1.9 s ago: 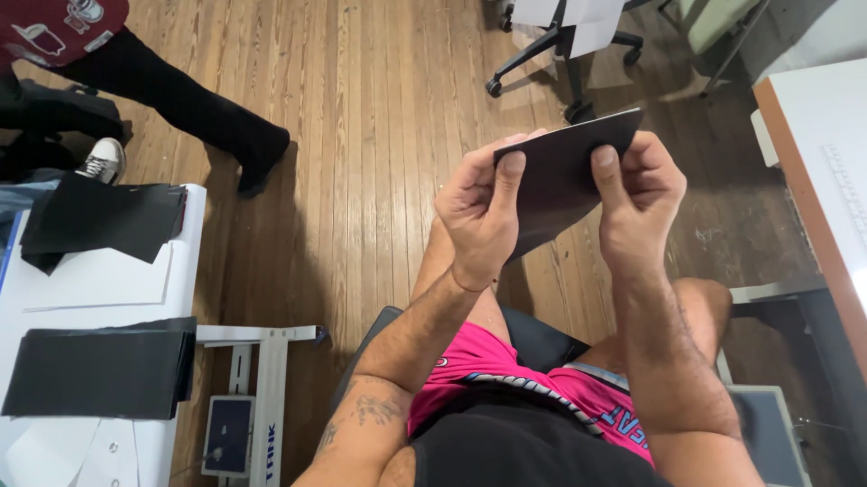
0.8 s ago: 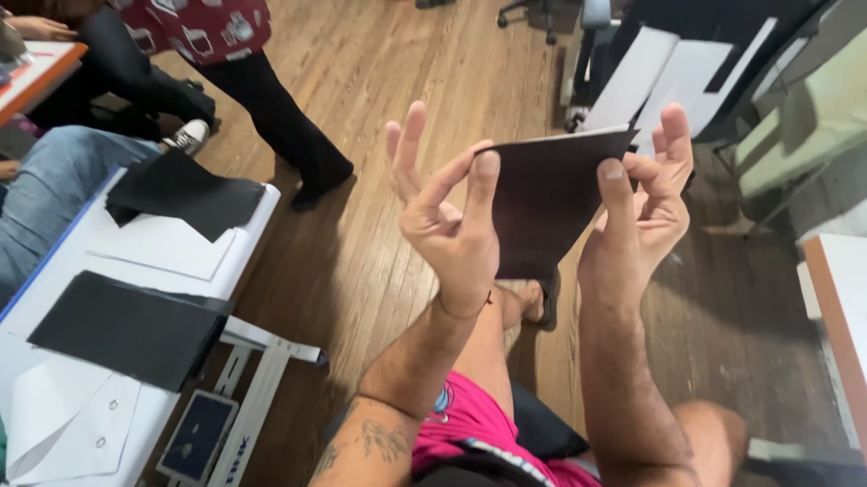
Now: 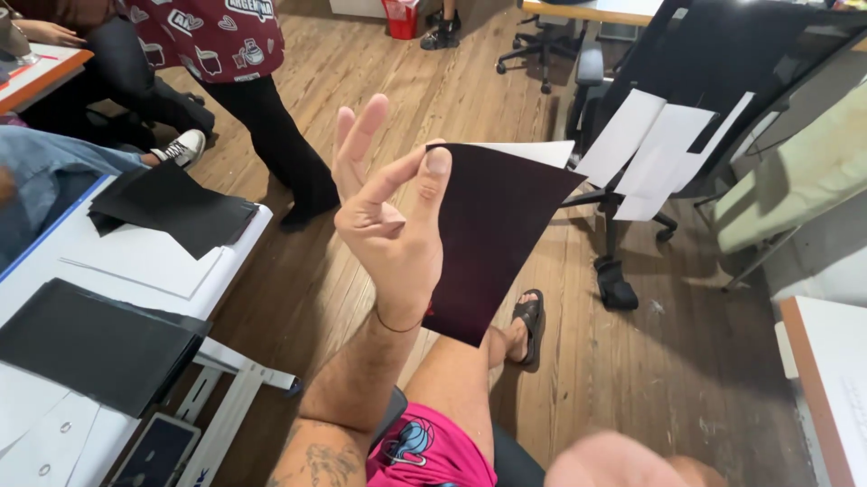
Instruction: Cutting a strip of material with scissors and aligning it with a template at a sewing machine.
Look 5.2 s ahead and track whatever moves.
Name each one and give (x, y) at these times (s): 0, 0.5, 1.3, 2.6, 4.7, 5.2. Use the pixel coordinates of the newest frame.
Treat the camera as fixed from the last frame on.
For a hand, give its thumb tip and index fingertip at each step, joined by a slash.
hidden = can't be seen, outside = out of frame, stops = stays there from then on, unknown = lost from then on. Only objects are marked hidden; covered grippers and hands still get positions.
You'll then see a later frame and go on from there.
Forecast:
black fabric strip: (493, 233) (493, 226) (511, 236) (543, 282) hidden hidden
white fabric strip: (542, 152) (547, 161) (528, 166) (546, 214) hidden hidden
left hand: (439, 155)/(437, 148) (457, 159)/(457, 151) (450, 176)/(456, 170) (521, 238)/(506, 212) unknown

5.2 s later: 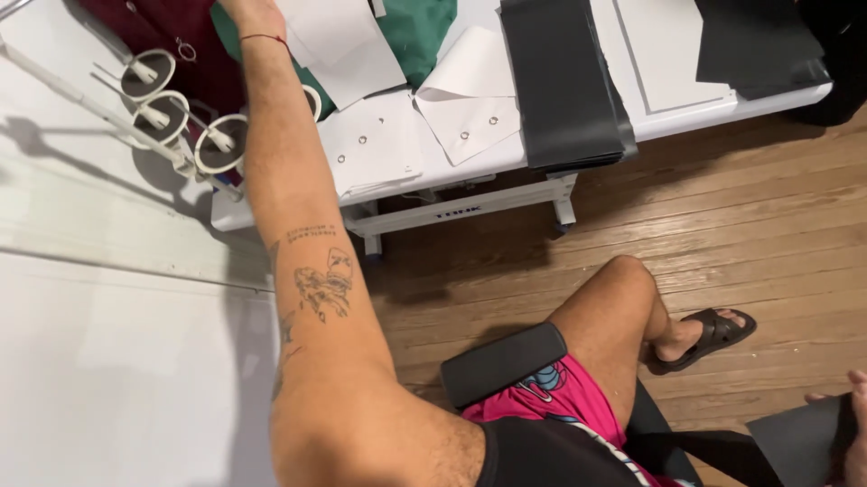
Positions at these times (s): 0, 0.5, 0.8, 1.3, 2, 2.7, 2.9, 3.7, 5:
black fabric strip: hidden (756, 448) (783, 444) outside outside outside outside outside hidden
white fabric strip: hidden (297, 17) (317, 19) (317, 19) hidden hidden hidden hidden hidden
white fabric strip: (664, 54) (664, 54) (664, 54) (661, 75) outside outside outside outside outside

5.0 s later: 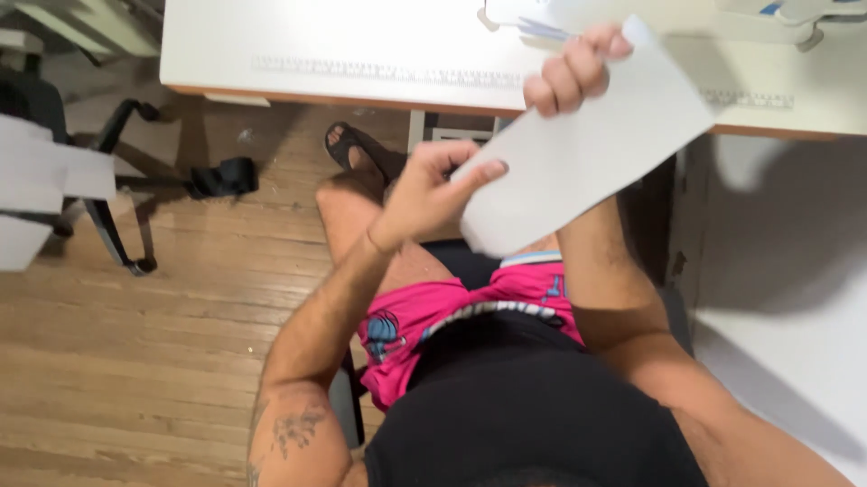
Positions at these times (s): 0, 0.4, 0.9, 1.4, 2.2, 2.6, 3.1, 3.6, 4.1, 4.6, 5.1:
black fabric strip: hidden hidden (306, 24) (321, 18) outside outside outside outside outside outside outside
white fabric strip: (589, 149) (400, 37) (426, 1) outside outside outside outside outside outside stops
black-handled scissors: (545, 30) (580, 11) (723, 56) (756, 51) stops
left hand: (497, 165)/(463, 187) (399, 12)/(375, 15) outside outside outside outside outside outside (513, 15)/outside (512, 14)/outside (510, 8)/outside
right hand: (625, 44)/(617, 56) (571, 52)/(588, 4) (742, 68)/(731, 46) (514, 70)/(532, 16) (511, 53)/(524, 10) (513, 56)/(523, 15) (515, 63)/(525, 22) (513, 63)/(527, 25) (514, 58)/(527, 20) (683, 1)/outside (703, 33)/(729, 25)

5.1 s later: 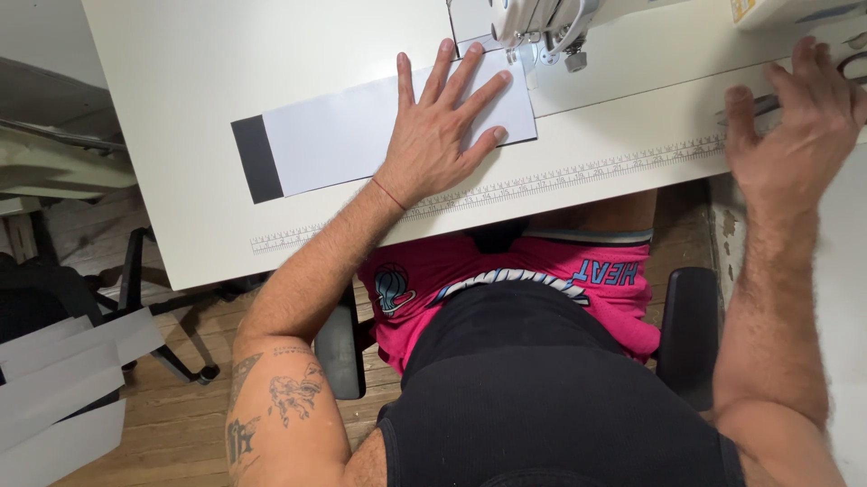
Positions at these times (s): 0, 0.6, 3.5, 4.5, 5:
black fabric strip: (257, 160) (257, 152) (236, 85) (239, 151) (250, 188)
white fabric strip: (382, 129) (378, 125) (346, 56) (327, 83) (320, 95)
left hand: (504, 130)/(508, 72) (504, 123)/(505, 64) (484, 46)/outside (456, 27)/outside (435, 18)/outside
right hand: (736, 85)/(767, 68) (506, 191)/(521, 121) (746, 79)/(805, 45) unknown

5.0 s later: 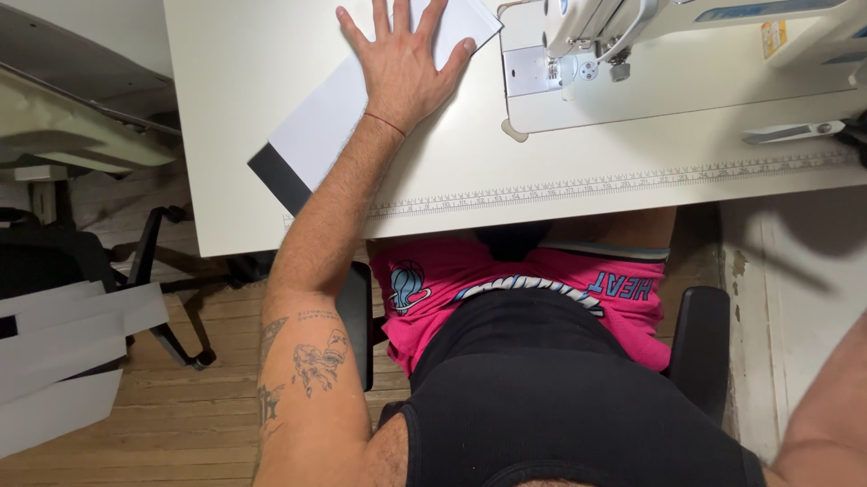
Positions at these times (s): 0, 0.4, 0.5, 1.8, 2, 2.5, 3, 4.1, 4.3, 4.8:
black fabric strip: (278, 176) hidden hidden hidden hidden (426, 258) (440, 243) (358, 165) (340, 186) (388, 192)
white fabric strip: (355, 97) (389, 123) (406, 151) (411, 164) (410, 161) (399, 127) (394, 121) (420, 119) (464, 129) (565, 151)
black-handled scissors: (826, 129) (803, 194) (801, 200) (443, 120) (444, 115) (595, 180) (754, 101) stops
left hand: (471, 38)/outside (462, 49)/(404, 16) (459, 55)/(402, 39) (423, 62)/(423, 47) (424, 60)/(423, 45) (377, 3)/outside (418, 252)/(417, 216) (362, 244)/(343, 220) (333, 226)/(302, 217) (435, 202)/(432, 165)

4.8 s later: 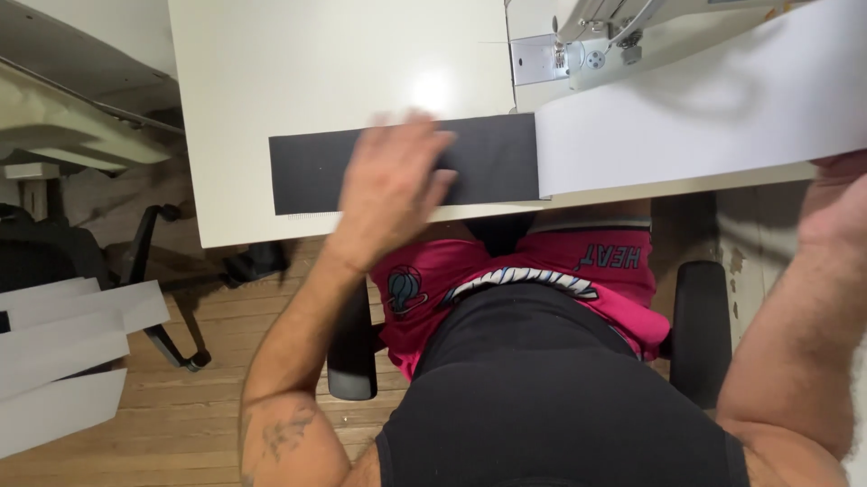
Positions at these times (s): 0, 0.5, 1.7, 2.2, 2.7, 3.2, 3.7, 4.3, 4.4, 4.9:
black fabric strip: (404, 164) (401, 158) (412, 155) (418, 114) (417, 109) (411, 108) (412, 114) (411, 112) (411, 111) (409, 103)
white fabric strip: (587, 117) (673, 139) (683, 125) (680, 68) (685, 61) (668, 75) (664, 78) (662, 75) (660, 75) (659, 68)
left hand: (451, 175)/(449, 137) (513, 184)/(537, 160) (551, 172)/(558, 119) (562, 126)/(565, 67) (562, 124)/(566, 65) (559, 122)/(567, 70) (560, 95)/(563, 82) (562, 109)/(565, 75) (562, 108)/(564, 75) (563, 101)/(563, 63)

